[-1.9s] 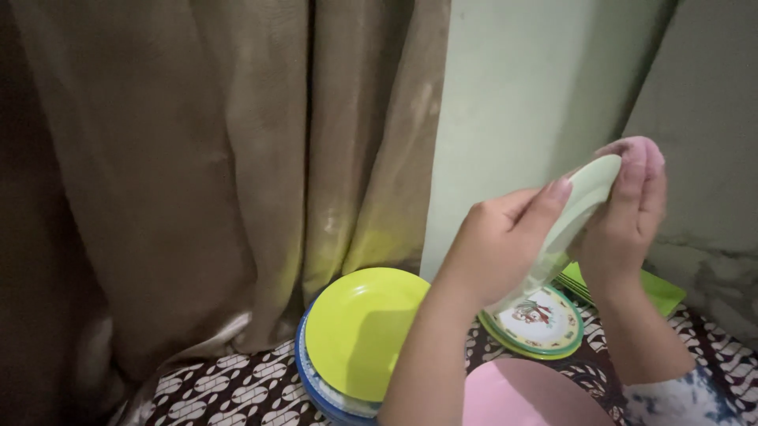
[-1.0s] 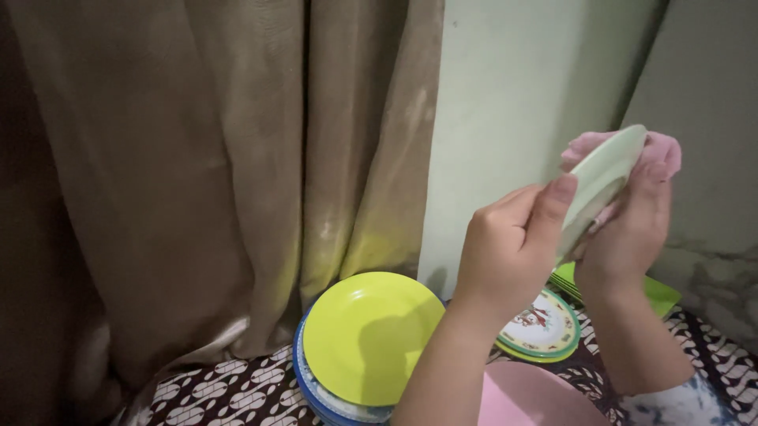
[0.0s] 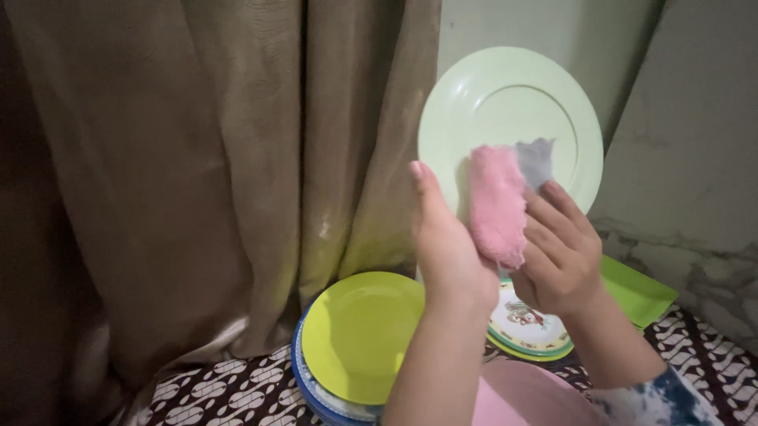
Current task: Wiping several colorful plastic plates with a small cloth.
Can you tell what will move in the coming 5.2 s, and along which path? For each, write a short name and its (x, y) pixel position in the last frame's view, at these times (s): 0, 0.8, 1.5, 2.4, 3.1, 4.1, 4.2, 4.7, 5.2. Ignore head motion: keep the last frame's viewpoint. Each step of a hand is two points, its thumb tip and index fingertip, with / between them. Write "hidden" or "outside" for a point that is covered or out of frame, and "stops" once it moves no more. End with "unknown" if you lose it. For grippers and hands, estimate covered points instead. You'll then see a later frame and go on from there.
pale green plastic plate: (510, 144) (505, 164) (486, 243) (457, 225) (514, 292) (516, 397) stops
pink and grey cloth: (507, 199) (603, 212) (530, 260) (476, 306) (606, 299) (559, 364) (556, 358) (513, 359) (504, 348)
left hand: (409, 174)/(450, 159) (406, 169)/(406, 153) (416, 205)/(435, 207) (382, 179)/(393, 170) (464, 229)/(469, 231) (352, 255)/(328, 279) (351, 258)/(325, 285) (346, 256)/(330, 290) (348, 249)/(334, 279)
right hand: (500, 255)/(504, 229) (596, 175)/(579, 150) (583, 306)/(555, 288) (533, 302)/(495, 292) (578, 250)/(556, 249) (522, 348)/(524, 336) (527, 331)/(529, 334) (472, 324)/(469, 337) (461, 311)/(456, 320)

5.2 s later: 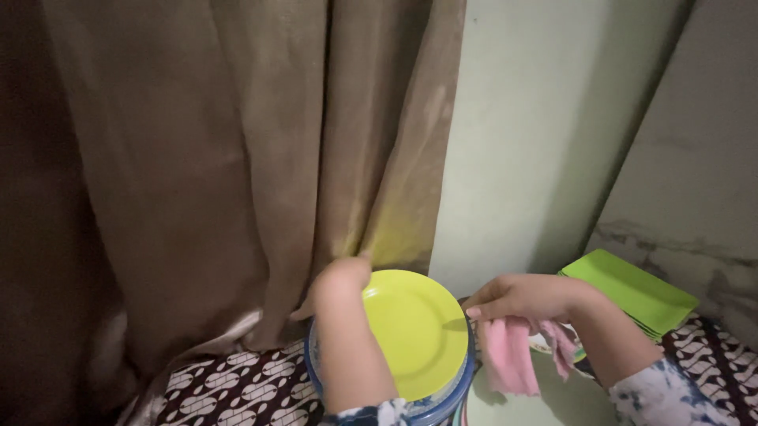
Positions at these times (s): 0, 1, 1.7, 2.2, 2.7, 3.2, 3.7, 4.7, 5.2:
pink and grey cloth: (515, 353) (494, 346) (564, 303) (567, 297) (538, 230) (494, 272) (498, 277) (499, 292) (495, 245)
lime yellow plastic plate: (397, 334) (394, 331) (445, 281) (443, 267) (441, 278) (456, 270) (476, 302) (476, 297) (485, 291)
left hand: (365, 248)/(349, 277) (352, 261)/(330, 285) (357, 218)/(339, 235) (356, 215)/(371, 220) (379, 220)/(395, 226) (389, 215)/(402, 216) (409, 237)/(419, 246) (410, 235)/(418, 248) (410, 233)/(425, 241)
right hand: (474, 314)/(468, 323) (456, 306)/(456, 308) (533, 249)/(517, 239) (536, 239)/(517, 228) (559, 234)/(548, 186) (501, 242)/(495, 233) (508, 254)/(494, 236) (503, 287)/(508, 278) (504, 255)/(497, 236)

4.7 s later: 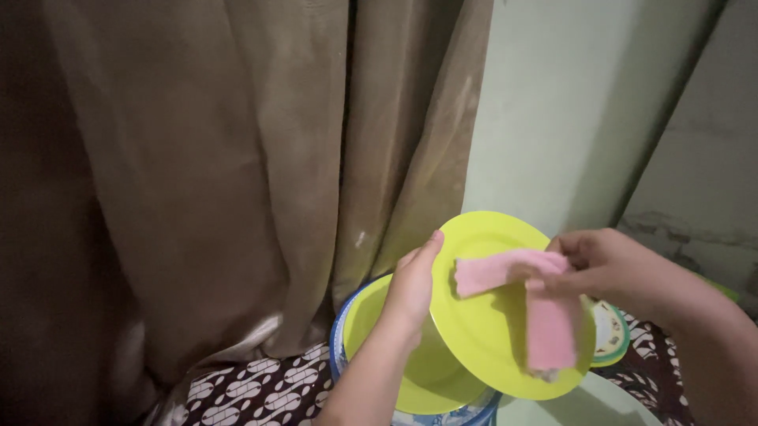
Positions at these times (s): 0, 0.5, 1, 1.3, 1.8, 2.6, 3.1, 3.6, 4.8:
pink and grey cloth: (533, 296) (525, 245) (537, 264) (577, 211) (458, 253) (469, 241) (501, 230) (542, 222) (466, 261)
lime yellow plastic plate: (512, 304) (523, 298) (515, 293) (511, 284) (495, 273) (510, 288) (518, 304) (524, 296) (495, 256)
left hand: (436, 238)/(442, 250) (437, 237)/(450, 243) (429, 237)/(444, 248) (430, 236)/(449, 253) (421, 233)/(445, 239) (426, 232)/(454, 234) (446, 237)/(474, 252) (457, 232)/(492, 266) (413, 223)/(456, 252)
right hand: (539, 291)/(541, 281) (536, 256)/(527, 236) (560, 236)/(561, 224) (580, 186)/(583, 197) (459, 312)/(436, 283) (461, 291)/(438, 242) (480, 247)/(488, 195) (510, 226)/(525, 172) (445, 353)/(426, 258)

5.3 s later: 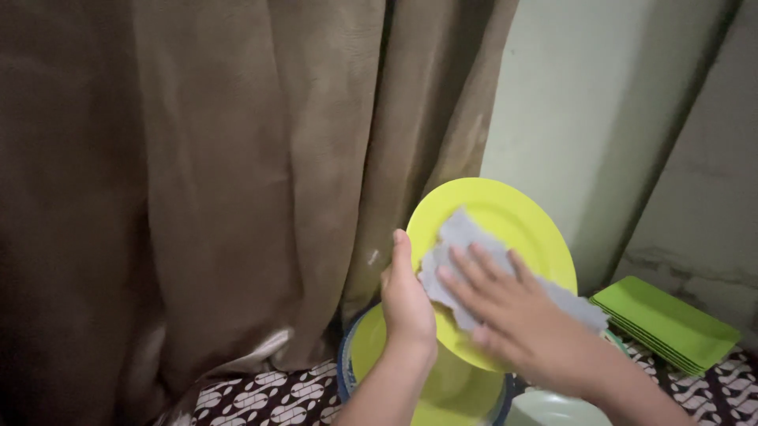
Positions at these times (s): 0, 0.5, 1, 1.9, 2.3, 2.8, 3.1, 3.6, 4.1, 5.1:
pink and grey cloth: (486, 278) (549, 224) (548, 223) (558, 216) (535, 236) (515, 251) (485, 286) (471, 323) (485, 308) (474, 322)
lime yellow plastic plate: (490, 273) (520, 290) (521, 321) (530, 309) (520, 298) (514, 293) (492, 317) (482, 335) (478, 361) (481, 361)
left hand: (395, 240)/(431, 242) (454, 244)/(484, 283) (496, 291)/(508, 285) (493, 266)/(517, 295) (473, 256)/(498, 287) (444, 262)/(473, 259) (413, 312)/(441, 304) (389, 325)/(417, 313) (396, 334)/(420, 333) (397, 332)/(410, 333)
right hand: (467, 328)/(439, 272) (537, 235)/(568, 192) (540, 249)/(556, 194) (521, 257)/(542, 196) (496, 292)/(499, 212) (473, 303)/(466, 236) (437, 346)/(424, 277) (421, 397)/(409, 319) (448, 354)/(437, 295) (438, 375)/(421, 314)

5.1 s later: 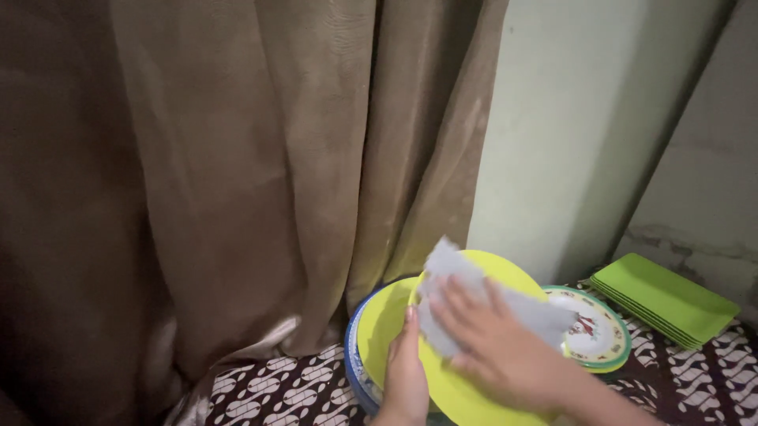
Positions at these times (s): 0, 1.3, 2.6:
pink and grey cloth: (483, 304) (514, 271) (464, 339)
lime yellow plastic plate: (491, 341) (503, 348) (448, 308)
left hand: (407, 316)/(420, 316) (420, 314)/(443, 316) (361, 295)/(395, 288)
right hand: (449, 357)/(430, 298) (484, 297)/(481, 245) (446, 389)/(411, 361)

